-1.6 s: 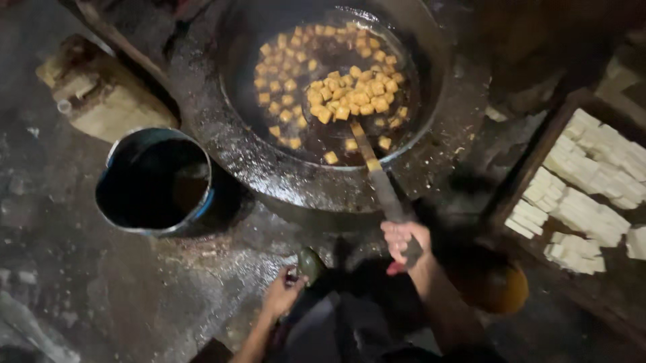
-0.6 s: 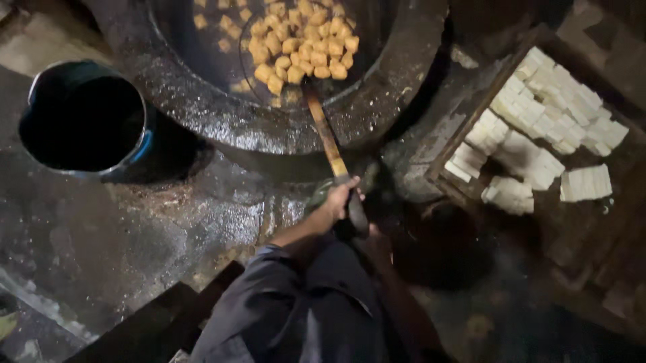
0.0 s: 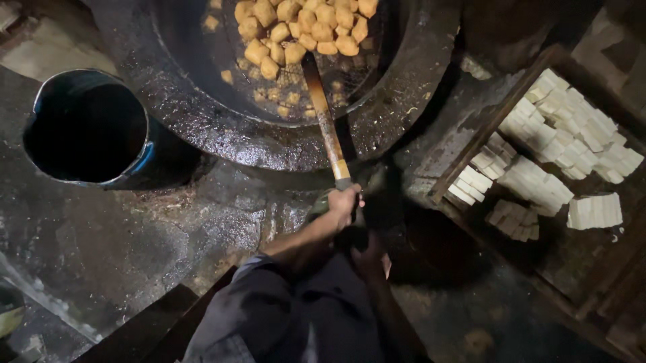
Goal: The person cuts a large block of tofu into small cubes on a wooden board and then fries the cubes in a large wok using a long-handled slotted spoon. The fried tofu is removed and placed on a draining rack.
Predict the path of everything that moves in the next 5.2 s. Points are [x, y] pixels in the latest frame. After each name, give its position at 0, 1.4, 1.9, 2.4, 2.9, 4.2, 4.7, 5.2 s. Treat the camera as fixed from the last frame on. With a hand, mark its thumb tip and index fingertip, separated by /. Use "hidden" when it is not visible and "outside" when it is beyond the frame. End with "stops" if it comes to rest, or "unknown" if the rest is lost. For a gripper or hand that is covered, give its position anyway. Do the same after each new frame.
long-handled wire skimmer: [321, 106] [313, 115] [312, 123] [318, 108] [312, 123] [397, 158] [559, 248] outside
batch of fried tofu cubes: [301, 28] [285, 35] [287, 42] [292, 28] [285, 44] [379, 71] [538, 181] outside
left hand: [358, 186]/[357, 190] [353, 184]/[352, 189] [355, 193]/[354, 196] [352, 179]/[351, 182] [347, 198]/[346, 201] [400, 233]/[394, 236] [524, 326]/[514, 323] outside
right hand: [351, 243]/[367, 230] [351, 247]/[370, 231] [351, 252]/[371, 235] [344, 238]/[363, 224] [344, 263]/[363, 249] [363, 293]/[393, 282] outside outside

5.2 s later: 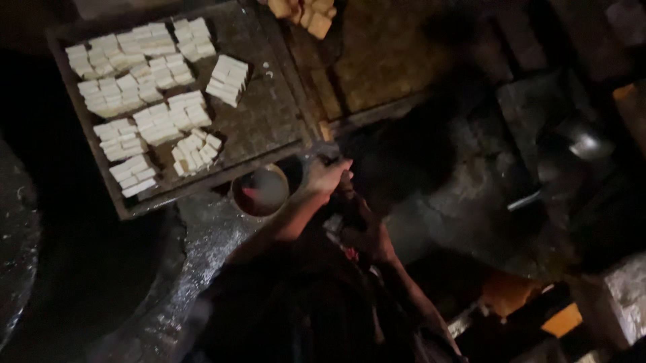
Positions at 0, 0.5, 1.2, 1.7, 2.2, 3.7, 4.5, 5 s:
long-handled wire skimmer: [315, 101] [344, 88] [371, 63] [213, 121] outside outside outside outside
batch of fried tofu cubes: [305, 13] outside [323, 2] [323, 2] [323, 2] hidden hidden hidden
left hand: [346, 162]/[343, 166] [379, 148]/[370, 142] [403, 142]/[374, 122] [286, 192]/[271, 185] [101, 313]/[93, 300] [9, 243]/[18, 236] outside outside
right hand: [348, 231]/[351, 195] [380, 218]/[383, 185] [392, 213]/[385, 204] [314, 250]/[307, 206] [194, 322]/[176, 303] [24, 186]/[28, 179] outside outside

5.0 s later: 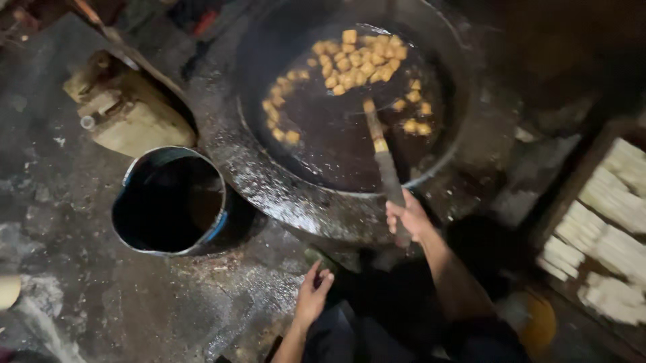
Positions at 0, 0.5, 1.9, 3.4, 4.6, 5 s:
long-handled wire skimmer: [376, 129] [402, 214] [408, 230] [413, 226] [415, 220] [420, 219]
batch of fried tofu cubes: [361, 61] [383, 141] [385, 151] [384, 160] [387, 158] [385, 151]
left hand: [330, 276]/[320, 261] [407, 287]/[397, 278] [444, 288]/[444, 294] [451, 281]/[451, 287] [454, 270]/[454, 274] [458, 270]/[458, 274]
right hand: [387, 205]/[390, 191] [421, 342]/[424, 308] [449, 360]/[464, 336] [466, 355]/[481, 331] [467, 349]/[480, 323] [476, 353]/[488, 337]

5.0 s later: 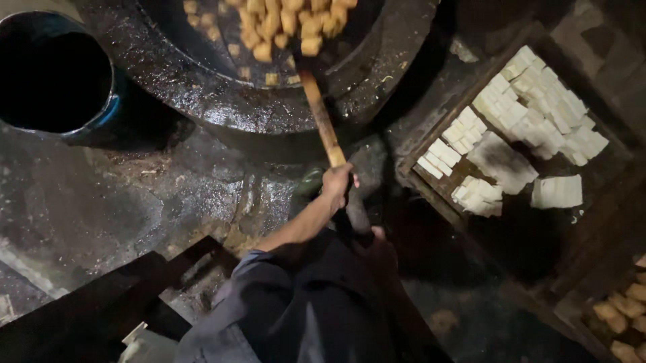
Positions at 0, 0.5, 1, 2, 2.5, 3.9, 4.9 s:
long-handled wire skimmer: [318, 109] [312, 86] [300, 109] [292, 125] [314, 133] outside outside
batch of fried tofu cubes: [288, 20] [271, 2] [273, 10] [267, 26] [315, 41] outside outside
left hand: [352, 166]/[353, 170] [348, 146]/[350, 154] [337, 170]/[339, 174] [341, 196]/[343, 202] [338, 198]/[340, 207] outside outside
right hand: [353, 242]/[371, 229] [352, 222]/[366, 209] [342, 239]/[358, 224] [347, 260]/[362, 247] [347, 275]/[359, 258] outside outside

